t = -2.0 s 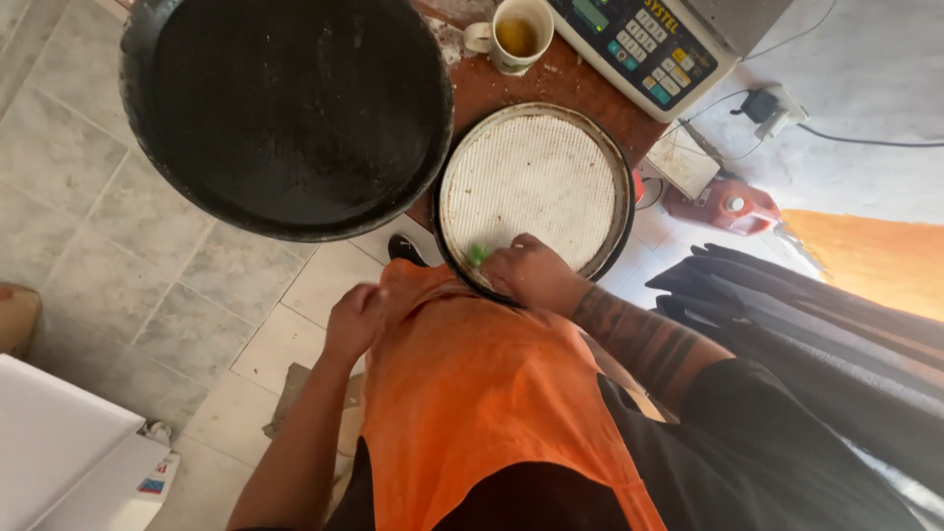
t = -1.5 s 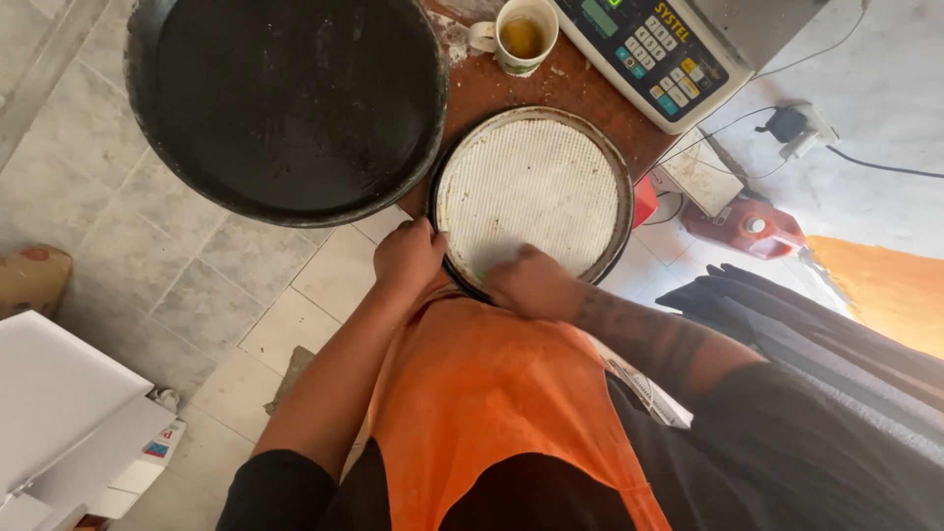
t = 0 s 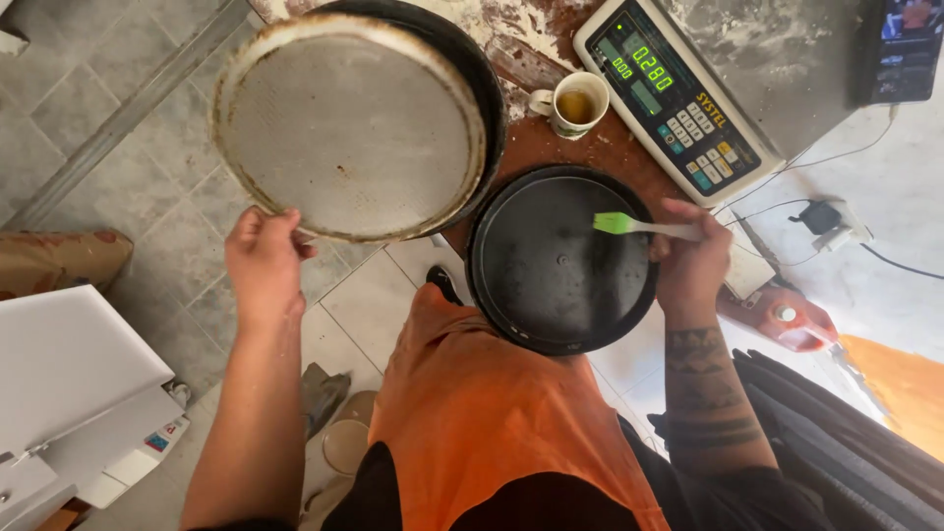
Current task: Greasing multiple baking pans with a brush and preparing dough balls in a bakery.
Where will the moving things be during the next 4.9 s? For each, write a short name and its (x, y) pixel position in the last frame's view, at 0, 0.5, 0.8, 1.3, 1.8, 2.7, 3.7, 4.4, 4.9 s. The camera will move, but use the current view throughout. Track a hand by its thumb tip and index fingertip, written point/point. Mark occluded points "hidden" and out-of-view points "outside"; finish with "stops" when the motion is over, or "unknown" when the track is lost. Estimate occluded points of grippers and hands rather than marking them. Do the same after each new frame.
green silicone pastry brush: (643, 227) (592, 94) (567, 100) (597, 110) (546, 197) (492, 305) (518, 248) (503, 295) (633, 258)
silver textured round pan: (350, 128) (372, 124) stops
left hand: (292, 213)/(286, 233) (308, 267)/(312, 294) (321, 364)/(327, 375) (329, 381)/(338, 391) (329, 377)/(337, 386) (336, 384)/(338, 388) (336, 362)/(338, 366) (344, 368)/(345, 372) (343, 357)/(342, 361)
right hand: (710, 218)/(663, 206) (618, 84)/(606, 103) (572, 93)/(575, 105) (633, 112)/(624, 108) (589, 190)/(568, 195) (511, 291)/(514, 289) (542, 247)/(533, 240) (511, 307)/(513, 303) (639, 269)/(654, 263)

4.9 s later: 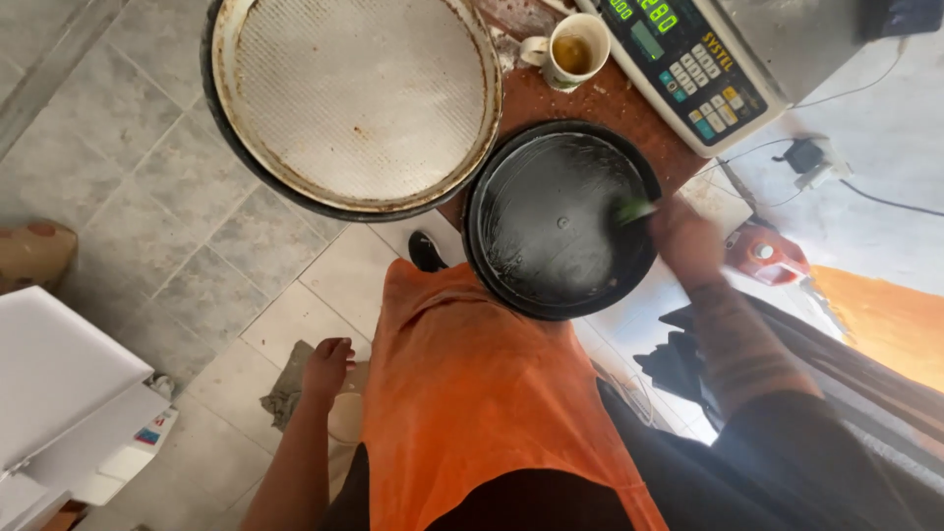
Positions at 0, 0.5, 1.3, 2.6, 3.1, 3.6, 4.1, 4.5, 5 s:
green silicone pastry brush: (643, 211) (656, 229) (517, 159) (584, 155) (632, 231) (772, 224) (718, 190) (629, 80) (573, 47)
black round pan with crumbs: (562, 220) (562, 220) (562, 220) (562, 220) (569, 226) (603, 237) (379, 127) (342, 70) (332, 75)
left hand: (348, 341)/(346, 343) (348, 331)/(347, 333) (361, 332)/(358, 335) (473, 244)/(463, 245) (491, 241)/(472, 244) (531, 247)/(520, 261) (260, 197)/(256, 194) (275, 168)/(262, 204) (258, 264)/(275, 295)
right hand: (650, 221)/(665, 214) (664, 237)/(668, 228) (528, 182)/(532, 181) (587, 173)/(596, 168) (673, 244)/(664, 243) (769, 249)/(778, 237) (757, 212)/(746, 204) (652, 85)/(649, 79) (570, 47)/(572, 46)

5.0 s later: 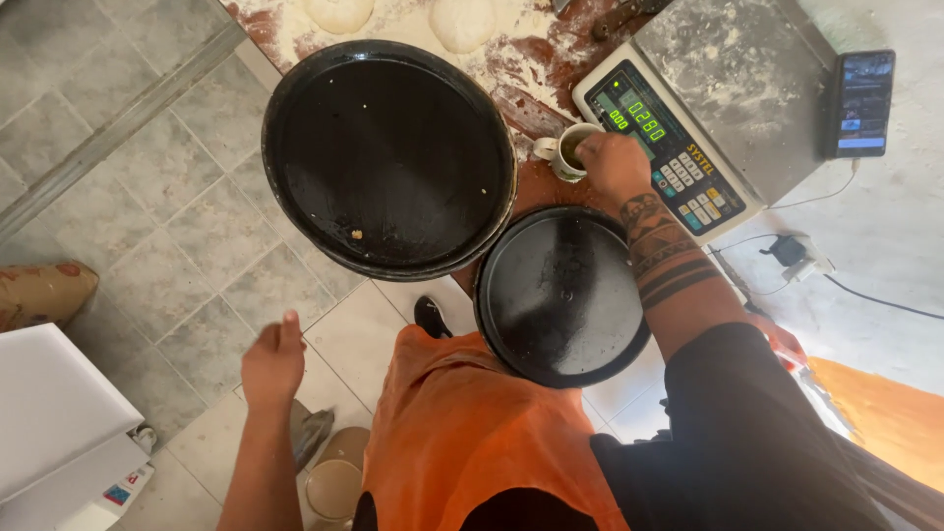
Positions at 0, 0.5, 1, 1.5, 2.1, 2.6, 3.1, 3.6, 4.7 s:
green silicone pastry brush: (580, 150) (603, 153) (500, 304) (556, 372) (512, 310) (500, 329) (582, 148) (596, 144) (563, 367)
left hand: (293, 314)/(301, 344) (319, 415)/(321, 431) (339, 386)/(337, 394) (337, 390)/(337, 396) (342, 401)/(342, 407) (352, 385)/(353, 389) (357, 433)/(364, 437) (358, 401)/(364, 407) (348, 375)/(348, 378)
right hand: (577, 151)/(578, 150) (635, 160)/(629, 159) (523, 285)/(513, 299) (556, 357)/(556, 367) (540, 304)/(525, 301) (512, 314)/(508, 321) (592, 140)/(600, 148) (629, 133)/(613, 154) (571, 360)/(572, 356)

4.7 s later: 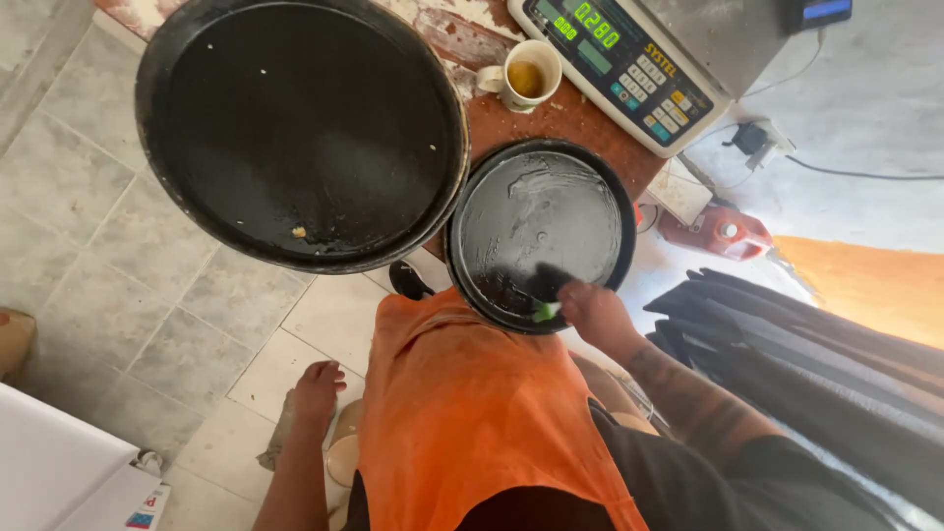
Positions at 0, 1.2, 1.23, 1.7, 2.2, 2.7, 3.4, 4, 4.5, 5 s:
green silicone pastry brush: (553, 310) (512, 264) (515, 297) (551, 277) (534, 190) (473, 260) (682, 235) (743, 184) (632, 98) (532, 77)
black round pan: (541, 236) (541, 236) (541, 236) (541, 236) (541, 236) (541, 236) (544, 240) (578, 247) (410, 187) (318, 142)
left hand: (336, 366)/(336, 367) (330, 365)/(329, 365) (331, 363)/(329, 363) (342, 383)/(341, 384) (352, 358)/(351, 358) (404, 327)/(401, 326) (472, 273)/(453, 285) (518, 285)/(512, 301) (309, 330)/(301, 396) (272, 257)/(281, 298)
right hand: (561, 302)/(561, 297) (522, 271)/(521, 260) (532, 282)/(530, 273) (567, 285)/(572, 280) (555, 223)/(564, 211) (485, 267)/(482, 262) (715, 239)/(700, 237) (793, 194)/(785, 188) (668, 98)/(655, 92) (546, 66)/(550, 88)

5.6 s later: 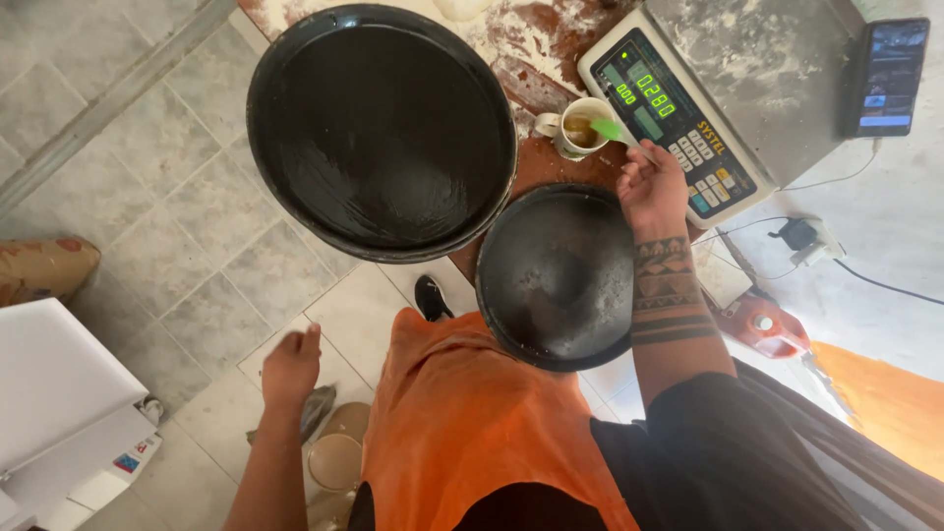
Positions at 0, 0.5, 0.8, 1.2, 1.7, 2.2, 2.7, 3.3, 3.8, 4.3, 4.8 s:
green silicone pastry brush: (622, 137) (531, 222) (498, 313) (506, 274) (544, 336) (589, 327) (578, 316) (573, 129) (624, 144) (643, 296) (641, 249)
left hand: (317, 327)/(317, 353) (325, 389)/(327, 396) (332, 363)/(334, 368) (337, 392)/(337, 399) (347, 384)/(348, 390) (356, 388)/(357, 393) (357, 386)/(359, 390) (347, 406)/(356, 414) (349, 398)/(355, 405) (343, 378)/(349, 388) (333, 362)/(339, 367)
right hand: (653, 148)/(643, 145) (574, 220)/(550, 222) (529, 293)/(512, 295) (541, 258)/(520, 262) (551, 316)/(546, 328) (591, 314)/(595, 320) (584, 308)/(583, 312) (584, 119)/(589, 118) (653, 153)/(646, 149) (656, 313)/(654, 302) (651, 255)/(650, 262)

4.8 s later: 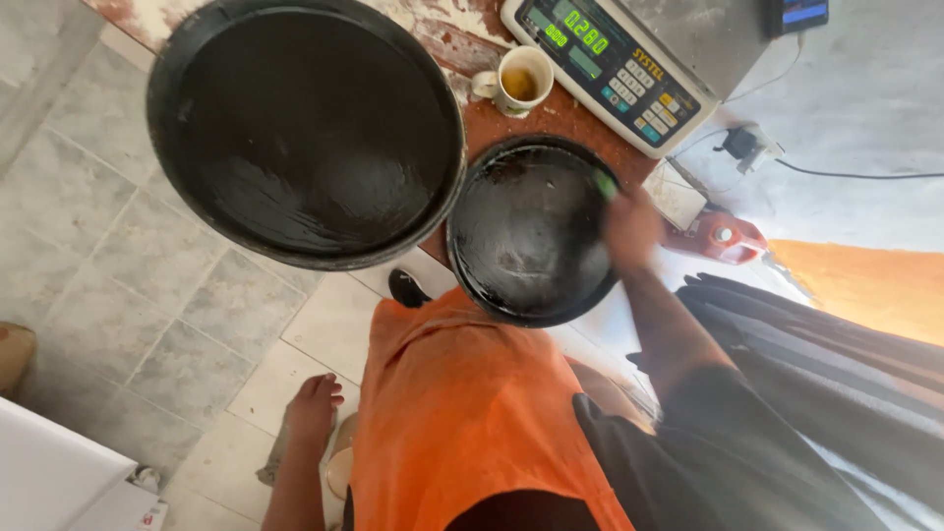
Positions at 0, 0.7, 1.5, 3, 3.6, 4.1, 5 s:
green silicone pastry brush: (609, 189) (563, 298) (546, 218) (491, 273) (493, 254) (579, 212) (767, 198)
black round pan with brownish worn center: (537, 230) (537, 230) (537, 230) (537, 230) (537, 230) (537, 230) (574, 252)
left hand: (329, 379)/(336, 383) (331, 368)/(332, 373) (374, 390)/(374, 394) (363, 337)/(364, 339) (372, 324)/(378, 325) (477, 308)/(470, 305) (436, 318)/(429, 316)
right hand: (620, 192)/(620, 200) (573, 309)/(568, 306) (564, 228)/(563, 231) (507, 267)/(497, 267) (519, 261)/(510, 256) (589, 217)/(587, 221) (786, 241)/(780, 218)

